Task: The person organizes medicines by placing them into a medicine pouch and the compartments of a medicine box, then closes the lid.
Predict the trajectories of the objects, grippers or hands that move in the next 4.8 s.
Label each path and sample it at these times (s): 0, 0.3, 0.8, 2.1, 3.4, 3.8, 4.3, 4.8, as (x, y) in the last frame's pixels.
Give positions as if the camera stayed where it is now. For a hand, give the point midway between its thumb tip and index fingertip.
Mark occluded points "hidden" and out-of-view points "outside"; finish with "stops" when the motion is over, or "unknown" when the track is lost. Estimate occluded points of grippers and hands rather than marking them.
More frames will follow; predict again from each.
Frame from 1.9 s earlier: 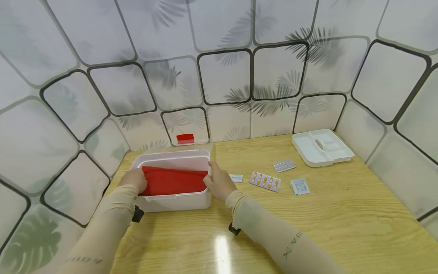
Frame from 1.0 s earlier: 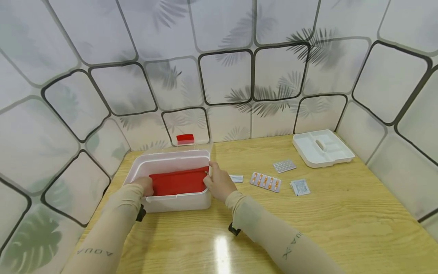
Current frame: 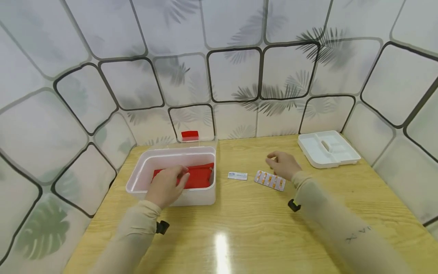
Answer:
white compartment tray: (328, 148) (328, 148) (326, 148) (275, 162) (250, 215) stops
left hand: (189, 174) (209, 182) (244, 198) (238, 192) (233, 215) (232, 213) (229, 217) unknown
right hand: (266, 158) (311, 152) (333, 149) (278, 168) (252, 222) (255, 218) (301, 178) (302, 184)

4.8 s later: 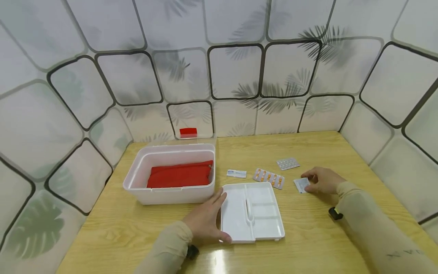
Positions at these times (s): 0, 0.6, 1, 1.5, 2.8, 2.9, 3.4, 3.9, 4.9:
square white-blue sachet: (302, 184) (302, 184) (285, 176) (264, 184) (256, 193) stops
right hand: (301, 183) (302, 180) (288, 172) (268, 179) (259, 190) (259, 190) (260, 189) (261, 177) (250, 168)

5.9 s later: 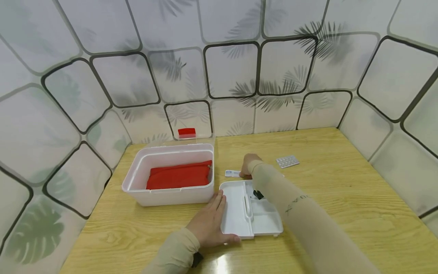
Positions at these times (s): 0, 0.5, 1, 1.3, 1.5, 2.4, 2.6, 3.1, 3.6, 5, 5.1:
wrapped white adhesive bandage: (233, 174) (234, 172) (248, 169) (260, 179) (265, 189) (262, 206) stops
right hand: (243, 173) (244, 172) (258, 169) (269, 177) (274, 186) (271, 202) (270, 201) (271, 199) (294, 167) stops

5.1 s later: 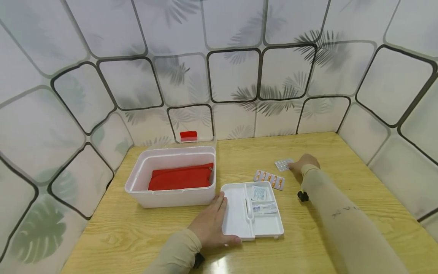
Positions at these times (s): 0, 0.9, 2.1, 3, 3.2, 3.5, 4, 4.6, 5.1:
silver blister pack of round tablets: (285, 164) (298, 166) (270, 211) (271, 222) (269, 224) stops
right hand: (293, 168) (304, 165) (277, 206) (280, 216) (281, 221) (282, 223) (282, 223) (290, 179) (292, 175)

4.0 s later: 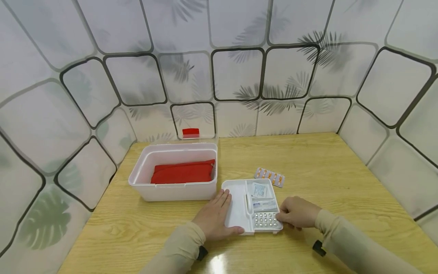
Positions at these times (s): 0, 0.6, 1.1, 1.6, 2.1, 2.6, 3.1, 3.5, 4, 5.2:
blister pack of orange capsules: (270, 177) (270, 177) (270, 177) (270, 177) (270, 177) (276, 174) (279, 169) (264, 176) (249, 191) (240, 204)
right hand: (281, 219) (290, 177) (292, 173) (281, 177) (281, 178) (286, 175) (286, 170) (272, 177) (255, 191) (249, 205)

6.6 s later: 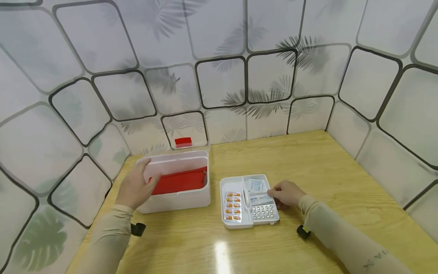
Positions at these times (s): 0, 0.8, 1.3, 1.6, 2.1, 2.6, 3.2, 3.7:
red medicine pouch: (178, 182) (178, 182) (188, 184) (194, 186) (210, 190) (221, 192) (229, 195) (211, 200)
white medicine box with clear lid: (172, 183) (173, 184) (183, 184) (191, 186) (208, 189) (221, 191) (234, 194) (240, 200)
white compartment tray: (248, 201) (254, 200) (261, 199) (267, 197) (279, 182) (286, 165) (262, 167) (238, 174)
square white-blue sachet: (256, 185) (263, 184) (268, 184) (273, 182) (284, 169) (294, 156) (270, 156) (250, 160)
wrapped white adhesive bandage: (261, 199) (267, 198) (273, 198) (279, 196) (292, 183) (301, 168) (276, 168) (254, 172)
silver blister pack of round tablets: (264, 212) (269, 211) (276, 211) (282, 210) (295, 196) (303, 180) (279, 181) (256, 186)
blister pack of orange capsules: (233, 207) (238, 206) (244, 204) (251, 201) (263, 186) (270, 168) (246, 171) (224, 178)
left hand: (156, 166) (132, 173) (142, 175) (149, 176) (164, 178) (175, 180) (188, 180) (191, 178)
right hand: (270, 196) (274, 194) (282, 195) (289, 193) (301, 180) (310, 167) (287, 166) (266, 170)

